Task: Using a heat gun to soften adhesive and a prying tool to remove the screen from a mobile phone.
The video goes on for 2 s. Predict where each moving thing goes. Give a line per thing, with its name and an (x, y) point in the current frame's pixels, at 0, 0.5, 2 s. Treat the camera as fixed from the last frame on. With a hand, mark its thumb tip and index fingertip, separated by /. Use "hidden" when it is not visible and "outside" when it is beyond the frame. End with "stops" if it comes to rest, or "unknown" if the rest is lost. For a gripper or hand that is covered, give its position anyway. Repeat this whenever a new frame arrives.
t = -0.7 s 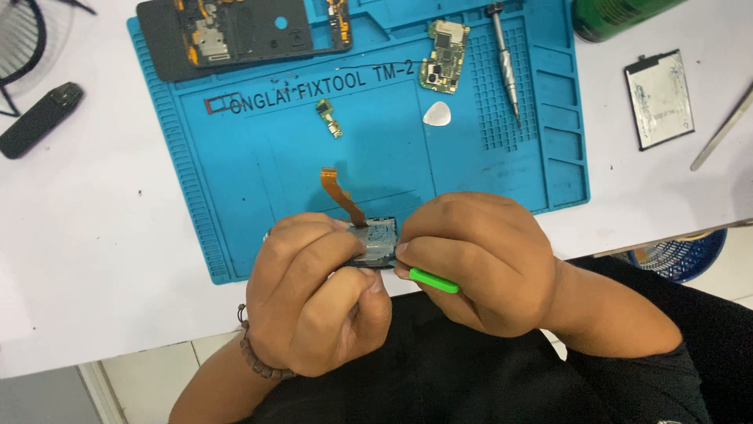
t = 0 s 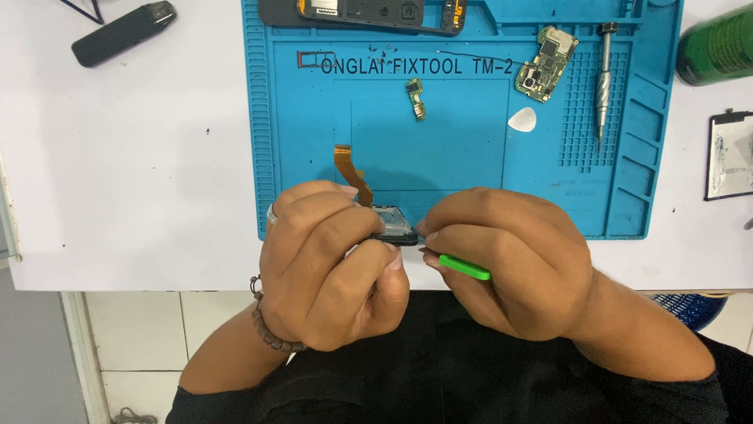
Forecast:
phone screen with orange flex cable: (382, 226) (385, 220) (343, 213)
green prying tool with metal blade: (461, 266) (452, 264) (557, 192)
left hand: (393, 266)/(385, 251) (392, 261)/(382, 250) (307, 218)/(293, 210)
right hand: (436, 257)/(435, 239) (434, 256)/(432, 237) (600, 195)/(633, 162)

